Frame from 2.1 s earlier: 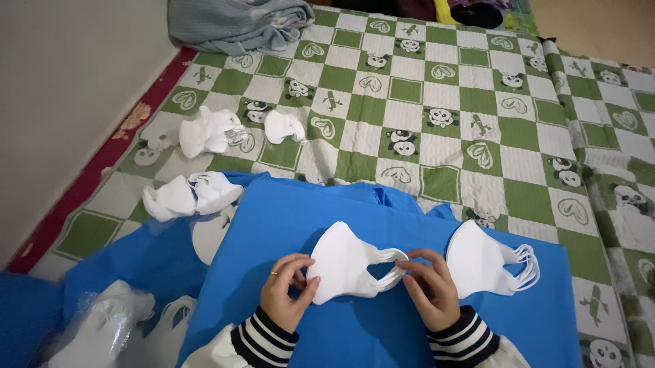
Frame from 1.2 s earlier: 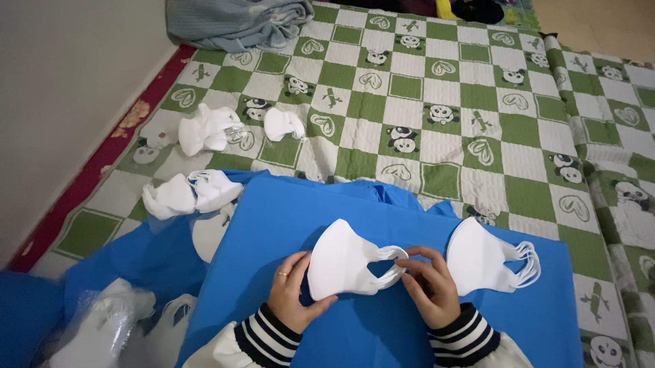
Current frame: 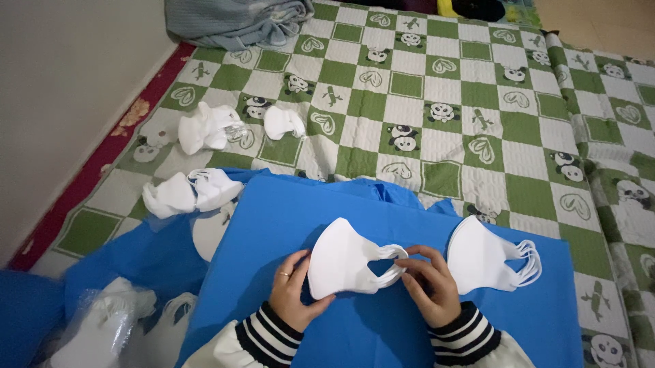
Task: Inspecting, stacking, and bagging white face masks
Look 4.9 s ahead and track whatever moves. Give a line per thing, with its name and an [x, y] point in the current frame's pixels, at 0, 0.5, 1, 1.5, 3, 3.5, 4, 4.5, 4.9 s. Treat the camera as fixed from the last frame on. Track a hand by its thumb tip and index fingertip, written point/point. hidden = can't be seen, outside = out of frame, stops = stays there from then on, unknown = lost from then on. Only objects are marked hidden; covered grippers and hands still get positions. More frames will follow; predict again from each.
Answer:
white face mask: [482, 257] [482, 257] [482, 257] [476, 253] [498, 241] [378, 320] [356, 303] [343, 261] [345, 261]
left hand: [332, 295]/[312, 255] [334, 294]/[311, 254] [334, 293]/[312, 253] [335, 292]/[313, 252] [342, 304]/[305, 245] [339, 353]/[351, 317] [324, 317]/[317, 321] [309, 277]/[305, 256] [312, 272]/[315, 260]
right hand: [405, 276]/[397, 262] [406, 275]/[396, 262] [420, 273]/[415, 253] [485, 246]/[498, 226] [535, 238]/[531, 260] [403, 311]/[396, 305] [405, 312]/[396, 280] [417, 269]/[419, 249] [417, 269]/[413, 259]

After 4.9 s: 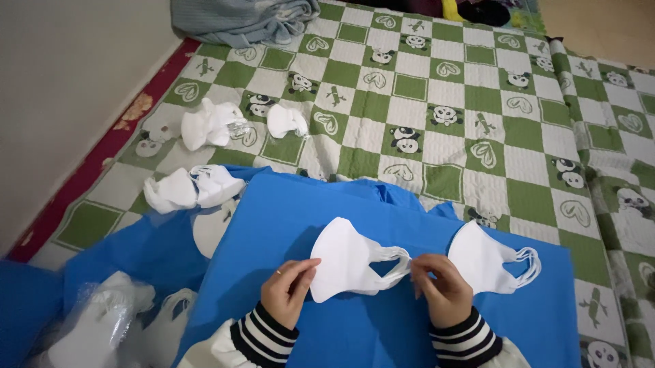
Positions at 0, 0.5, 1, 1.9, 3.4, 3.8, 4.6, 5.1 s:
white face mask: [481, 261] [481, 261] [481, 261] [481, 261] [477, 263] [487, 256] [401, 336] [379, 345]
left hand: [313, 271]/[317, 260] [321, 278]/[319, 257] [331, 288]/[317, 255] [330, 299]/[323, 254] [334, 299]/[309, 247] [335, 300]/[310, 248] [339, 345]/[342, 303] [342, 341]/[342, 336]
right hand: [418, 271]/[414, 261] [413, 274]/[410, 262] [408, 273]/[401, 263] [406, 273]/[399, 264] [503, 250]/[505, 254] [520, 246]/[522, 241] [430, 328]/[426, 324] [405, 340]/[400, 336]

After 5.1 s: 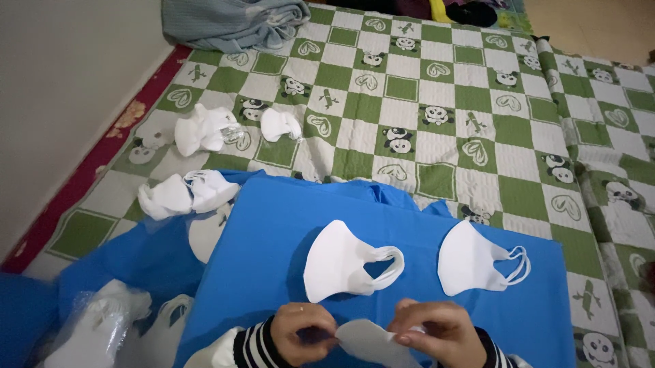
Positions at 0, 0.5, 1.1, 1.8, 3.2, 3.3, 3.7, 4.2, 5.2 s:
white face mask: [372, 342] [340, 270] [337, 259] stops
white face mask: [471, 260] [471, 260] [471, 260] [471, 260] [465, 258] [463, 259] [463, 262] [465, 262] [384, 332]
left hand: [337, 341]/[337, 336] [304, 281]/[295, 264] [321, 289]/[306, 262] [334, 305]/[310, 264] [326, 299]/[307, 261] [326, 296]/[308, 261] [327, 298]/[307, 260] [328, 298]/[306, 261] [315, 350]/[328, 308]
right hand: [398, 337]/[393, 334] [409, 294]/[407, 275] [403, 278]/[399, 258] [406, 275]/[401, 261] [477, 252]/[492, 228] [473, 254]/[486, 231] [480, 252]/[490, 231] [487, 246]/[488, 244] [401, 316]/[397, 309]

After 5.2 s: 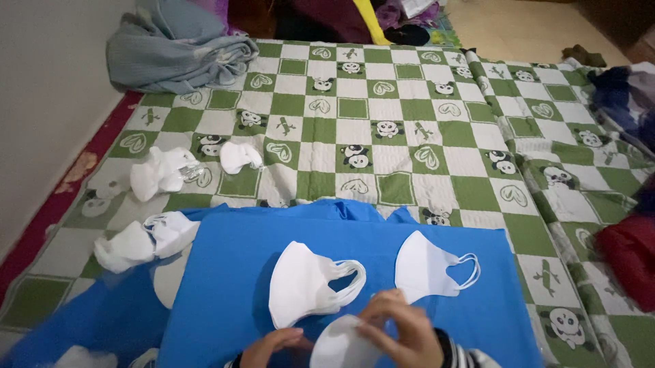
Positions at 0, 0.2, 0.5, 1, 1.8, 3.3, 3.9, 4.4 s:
white face mask: [345, 346] [336, 345] [328, 336] [299, 292] [305, 279] stops
white face mask: [427, 268] [427, 268] [427, 268] [427, 268] [427, 268] [427, 268] [418, 272] [419, 292]
left hand: outside/[299, 333] [281, 315]/[307, 336] [307, 351]/[292, 334] [269, 319]/[267, 304] [284, 304]/[275, 283] [300, 318]/[280, 281] [301, 319]/[279, 281] [304, 324]/[274, 279]
right hand: [361, 326]/[358, 320] [344, 326]/[345, 318] [343, 324]/[344, 312] [368, 291]/[368, 273] [364, 284]/[357, 264] [444, 248]/[451, 224] [437, 260]/[442, 237] [440, 274]/[439, 264]

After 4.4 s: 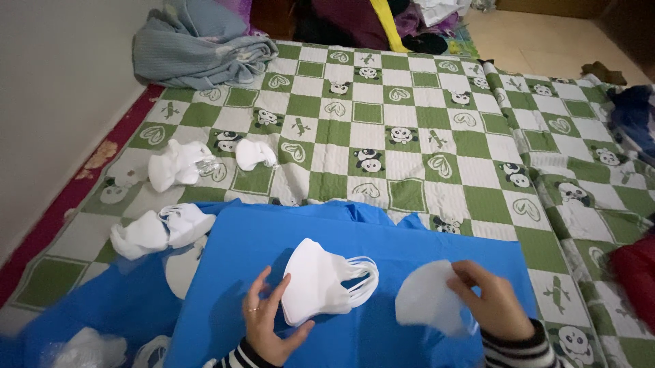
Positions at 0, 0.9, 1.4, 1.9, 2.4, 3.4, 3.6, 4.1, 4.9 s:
stack of white face masks: [320, 282] [320, 282] [320, 282] [320, 282] [320, 279] [328, 282] [332, 289] [346, 314] [347, 309]
white face mask: [432, 297] [346, 354] [316, 284] [317, 278] [319, 279] [328, 285] [332, 293] hidden hidden
left hand: [312, 323]/[286, 276] [322, 364]/[329, 355] [298, 298]/[276, 275] [296, 290]/[288, 272] [303, 292]/[279, 262] [320, 296]/[296, 259] [319, 300]/[305, 260] [337, 320]/[336, 289] [340, 317]/[336, 292]
right hand: [451, 282]/[450, 272] [365, 353]/[360, 338] [381, 285]/[381, 274] [373, 283]/[363, 268] [369, 280]/[357, 271] [365, 279]/[359, 273] [373, 285]/[372, 272] [327, 328]/[357, 266] [351, 312]/[364, 260]

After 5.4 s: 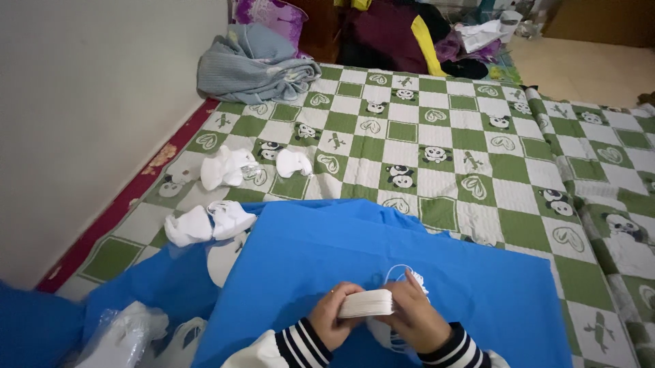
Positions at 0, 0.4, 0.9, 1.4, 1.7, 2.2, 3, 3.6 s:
stack of white face masks: [370, 304] [373, 302] [370, 302] [362, 296] [338, 277] [354, 290] [365, 307] [375, 291]
left hand: [363, 313]/[363, 294] [365, 313]/[368, 287] [360, 310]/[359, 291] [347, 301]/[347, 283] [303, 269]/[305, 260] [324, 286]/[328, 291] [358, 302]/[361, 298] [366, 320]/[351, 275]
right hand: [378, 311]/[375, 298] [374, 308]/[373, 296] [373, 312]/[375, 296] [364, 315]/[377, 277] [341, 344]/[348, 315] [365, 308]/[378, 280] [365, 324]/[392, 284] [385, 298]/[405, 275]

